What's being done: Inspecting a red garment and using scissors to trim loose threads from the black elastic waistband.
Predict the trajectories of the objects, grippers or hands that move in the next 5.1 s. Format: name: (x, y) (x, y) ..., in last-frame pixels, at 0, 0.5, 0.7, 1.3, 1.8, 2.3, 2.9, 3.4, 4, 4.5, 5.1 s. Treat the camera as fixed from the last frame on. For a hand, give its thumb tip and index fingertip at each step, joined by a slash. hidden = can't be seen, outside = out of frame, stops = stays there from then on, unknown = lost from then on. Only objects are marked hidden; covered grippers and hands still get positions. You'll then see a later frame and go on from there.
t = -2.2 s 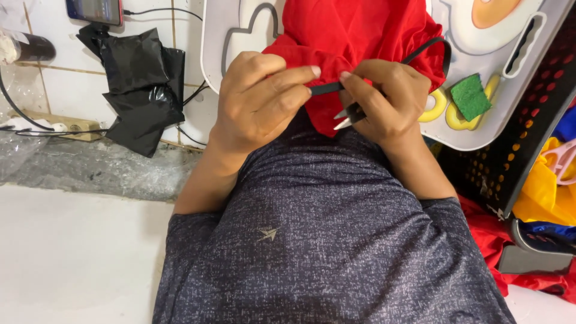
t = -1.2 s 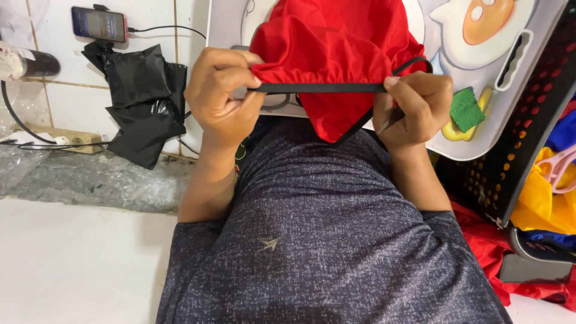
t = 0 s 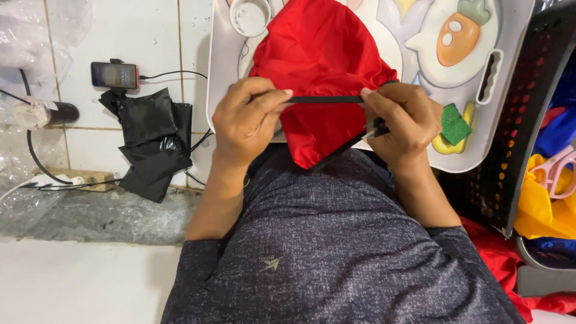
red garment with black elastic trim: (321, 72) (305, 77) (302, 78) (296, 79) (293, 71) (305, 78) (317, 81) (316, 88) (313, 73) (309, 66) (305, 77)
small black thread snips: (376, 129) (412, 107) (417, 91) (406, 103) (345, 137) (371, 123) (398, 116) (401, 94) (344, 129) (346, 125) (373, 106)
left hand: (283, 94)/(290, 95) (278, 82)/(273, 74) (255, 87)/(260, 96) (262, 102)/(264, 100) (315, 108)/(323, 105) (265, 90)/(262, 94) (267, 90)/(263, 87) (293, 106)/(279, 95) (309, 117)/(312, 106) (312, 110)/(309, 114) (298, 101)/(298, 102)
right hand: (369, 87)/(364, 95) (384, 85)/(390, 89) (390, 78)/(395, 82) (381, 76)/(388, 81) (333, 107)/(332, 107) (366, 87)/(367, 86) (391, 80)/(391, 83) (377, 81)/(381, 69) (329, 105)/(330, 100) (326, 103)/(325, 101) (343, 99)/(347, 90)

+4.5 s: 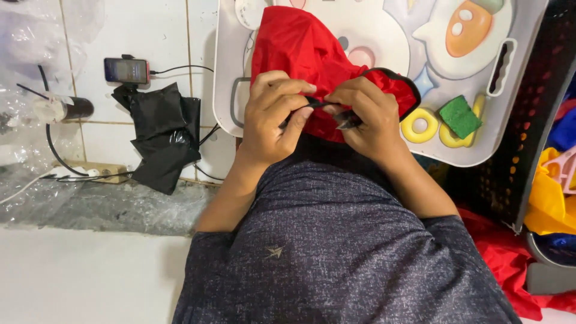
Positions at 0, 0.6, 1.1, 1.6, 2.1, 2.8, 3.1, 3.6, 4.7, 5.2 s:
red garment with black elastic trim: (311, 61) (308, 72) (307, 75) (306, 76) (308, 74) (298, 67) (298, 69) (310, 70) (316, 73) (314, 73)
small black thread snips: (349, 120) (378, 101) (389, 94) (401, 87) (400, 106) (353, 128) (363, 108) (347, 100) (329, 111) (331, 109)
left hand: (313, 106)/(311, 110) (300, 97)/(300, 98) (272, 89)/(277, 87) (275, 106)/(272, 91) (298, 103)/(297, 91) (309, 107)/(308, 110) (312, 109)/(310, 96) (317, 98)/(313, 89) (320, 105)/(315, 97) (316, 105)/(314, 99)
right hand: (329, 98)/(328, 96) (347, 94)/(351, 84) (364, 84)/(361, 74) (372, 83)/(375, 76) (365, 85)/(378, 75) (333, 103)/(342, 98) (340, 100)/(342, 88) (340, 108)/(350, 82) (329, 118)/(334, 99) (332, 115)/(335, 101)

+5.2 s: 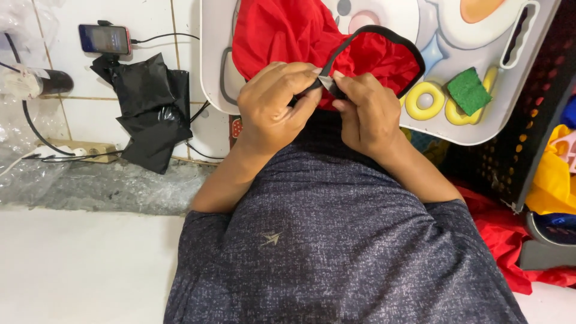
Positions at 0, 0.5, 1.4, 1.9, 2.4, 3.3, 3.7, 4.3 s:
red garment with black elastic trim: (315, 45) (311, 42) (312, 43) (312, 43) (307, 48) (324, 43) (328, 39) (335, 37)
small black thread snips: (333, 86) (330, 84) (340, 85) (330, 86) (386, 67) (422, 79) (436, 83) (392, 91)
left hand: (317, 82)/(314, 76) (315, 82)/(314, 75) (315, 81)/(314, 72) (314, 82)/(313, 77) (312, 81)/(307, 63) (278, 62)/(280, 64) (273, 57)/(278, 43) (310, 64)/(310, 27)
right hand: (334, 93)/(338, 77) (333, 93)/(337, 74) (340, 90)/(345, 74) (333, 93)/(336, 77) (384, 82)/(387, 54) (427, 46)/(435, 54) (436, 50)/(447, 58) (364, 83)/(376, 46)

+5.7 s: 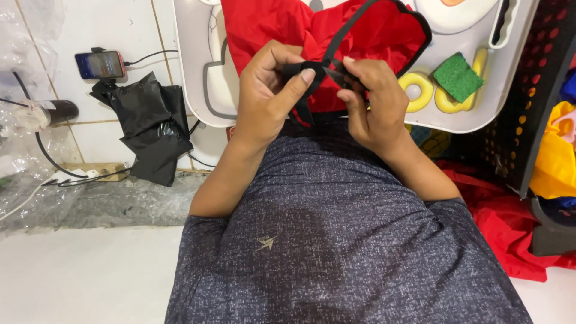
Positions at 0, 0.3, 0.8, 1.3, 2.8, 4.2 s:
red garment with black elastic trim: (324, 40) (323, 40) (317, 40) (314, 40) (310, 45) (297, 48)
small black thread snips: (345, 77) (341, 75) (347, 75) (328, 82) (403, 60) (392, 94)
left hand: (312, 76)/(304, 70) (311, 78)/(303, 71) (306, 73)/(295, 65) (304, 75)/(298, 68) (293, 65)/(294, 64) (207, 70)/(204, 85)
right hand: (336, 87)/(348, 63) (338, 83)/(346, 65) (343, 82)/(353, 62) (332, 85)/(338, 72) (380, 59)/(382, 40) (380, 57)/(396, 67)

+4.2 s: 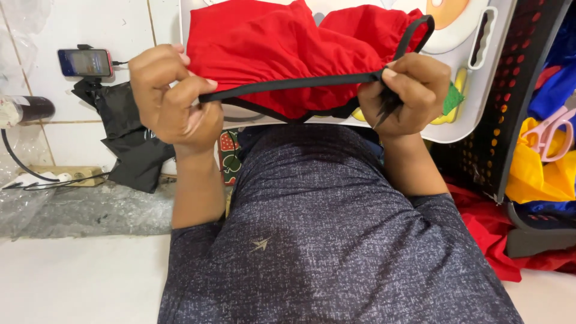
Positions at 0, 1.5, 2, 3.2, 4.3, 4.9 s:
red garment with black elastic trim: (301, 54) (307, 51) (306, 50) (299, 59) (305, 70) (306, 53)
small black thread snips: (388, 103) (370, 111) (383, 96) (392, 91) (391, 99) (412, 112)
left hand: (210, 71)/(209, 85) (313, 88)/(318, 93) (311, 75)/(307, 89) (252, 82)/(262, 65) (273, 92)/(274, 75) (237, 80)/(239, 92)
right hand: (377, 67)/(394, 78) (337, 96)/(346, 89) (333, 89)/(359, 88) (366, 67)/(367, 56) (362, 71)/(373, 70) (412, 67)/(416, 90)

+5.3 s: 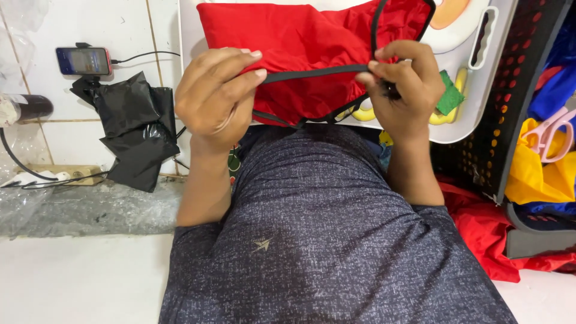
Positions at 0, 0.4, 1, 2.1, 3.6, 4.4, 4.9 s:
red garment with black elastic trim: (311, 54) (318, 48) (317, 44) (296, 66) (338, 47) (336, 44) (332, 45)
small black thread snips: (389, 89) (339, 110) (463, 88) (485, 55) (412, 88) (440, 77) (428, 74)
left hand: (261, 69)/(264, 75) (300, 82)/(304, 87) (185, 65)/(193, 71) (105, 45)/(111, 44) (280, 48)/(301, 67) (262, 62)/(283, 82) (269, 66)/(292, 75)
right hand: (355, 67)/(375, 68) (336, 82)/(337, 77) (455, 53)/(467, 59) (459, 27)/(467, 27) (397, 53)/(409, 64) (431, 45)/(443, 48) (416, 47)/(429, 46)

